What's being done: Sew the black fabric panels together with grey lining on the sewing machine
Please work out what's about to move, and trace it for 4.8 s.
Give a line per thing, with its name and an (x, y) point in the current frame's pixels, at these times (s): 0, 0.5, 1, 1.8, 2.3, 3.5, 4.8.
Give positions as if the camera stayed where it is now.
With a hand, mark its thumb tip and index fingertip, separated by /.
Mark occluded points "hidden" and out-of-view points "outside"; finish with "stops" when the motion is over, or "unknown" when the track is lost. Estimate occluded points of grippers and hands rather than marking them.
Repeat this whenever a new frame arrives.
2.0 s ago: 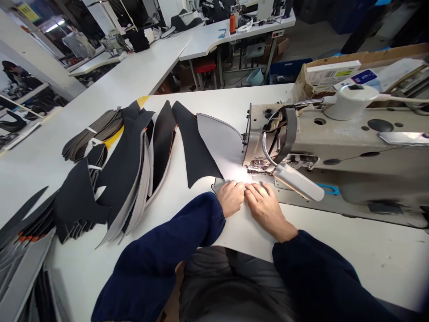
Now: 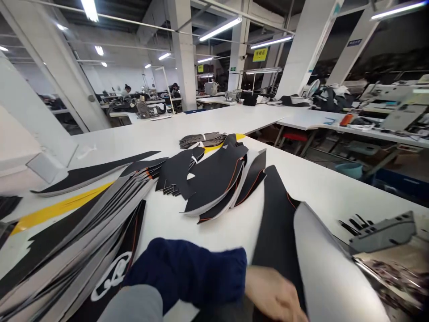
black panel with grey lining attached: (288, 243) (261, 180) stops
black panel with orange piping: (216, 175) (232, 175) (254, 243) (273, 218) (273, 224) (282, 230) (286, 228)
curved grey lining piece: hidden hidden hidden (258, 275) (272, 297) (284, 306) (306, 267)
left hand: (296, 304)/(302, 315) (247, 217)/(245, 219) (181, 168)/(175, 162) (305, 266)/(299, 254) (322, 276)/(325, 259) (343, 287)/(338, 275) (325, 314)/(327, 304)

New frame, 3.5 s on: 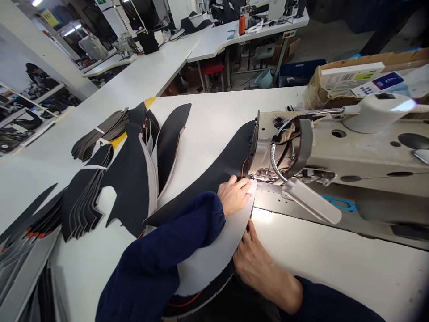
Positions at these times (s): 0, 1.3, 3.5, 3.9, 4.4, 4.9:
black panel with orange piping: (211, 176) (213, 174) (208, 152) (205, 149) (200, 150) (201, 151)
curved grey lining piece: (219, 243) (229, 198) (233, 177) (232, 165) (228, 154) (226, 151)
left hand: (252, 195)/(252, 184) (243, 226)/(246, 215) (240, 214)/(240, 213) (244, 205)/(242, 204) (248, 197)/(249, 195) (244, 204)/(246, 200)
right hand: (233, 254)/(231, 243) (242, 252)/(235, 232) (236, 231)/(232, 220) (237, 225)/(232, 221) (244, 212)/(238, 207) (245, 215)/(240, 207)

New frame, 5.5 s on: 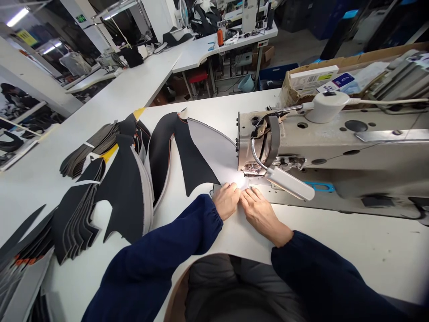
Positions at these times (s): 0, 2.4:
left hand: (232, 197)/(236, 198) (239, 188)/(241, 185)
right hand: (245, 202)/(238, 193) (225, 208)/(226, 201)

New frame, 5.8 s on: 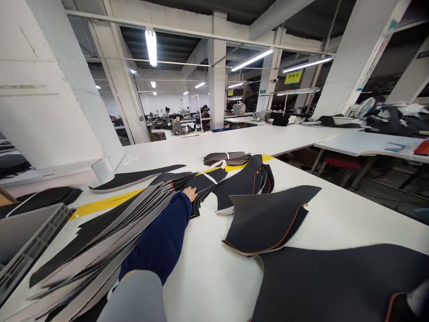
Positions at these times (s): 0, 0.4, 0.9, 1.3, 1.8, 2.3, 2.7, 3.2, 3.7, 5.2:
black panel with orange piping: hidden hidden (320, 283) (326, 303) (324, 299) (335, 303) (342, 304) (342, 303) (340, 308) (356, 285)
curved grey lining piece: (200, 186) (203, 185) outside outside outside outside outside outside outside outside
left hand: (200, 193)/(197, 189) (210, 174)/(208, 175) (279, 305)/(288, 281) outside outside outside outside outside outside outside

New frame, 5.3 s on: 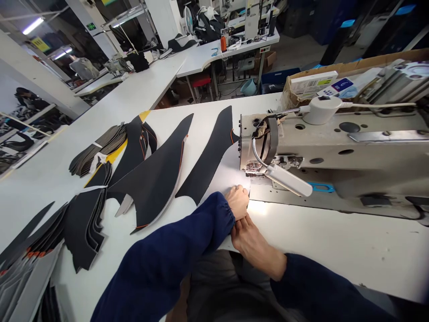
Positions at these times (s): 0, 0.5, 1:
black panel with orange piping: (210, 159) (207, 155) (204, 152)
curved grey lining piece: (228, 179) (227, 168) (227, 160)
left hand: (243, 204)/(243, 197) (241, 200)/(242, 194) (243, 195)/(244, 192)
right hand: (237, 230)/(233, 222) (238, 222)/(233, 215) (235, 219)/(232, 213)

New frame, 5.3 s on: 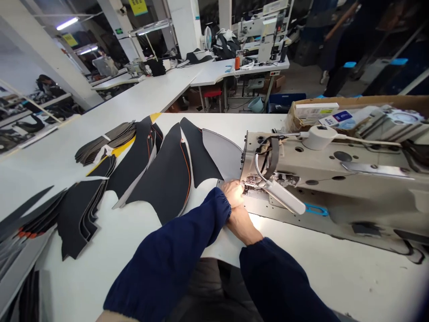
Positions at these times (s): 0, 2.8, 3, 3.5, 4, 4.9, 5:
black panel with orange piping: (133, 161) hidden (185, 206) (209, 207) (208, 226) (206, 190) (206, 189)
curved grey lining piece: hidden (68, 191) (91, 177) (177, 235) (193, 239) (204, 248) (205, 248)
left hand: (240, 195)/(240, 194) (69, 191)/(72, 191) (69, 167)/(78, 160) (185, 209)/(188, 195) (215, 191)/(215, 178) (232, 202)/(234, 197) (233, 201)/(235, 196)

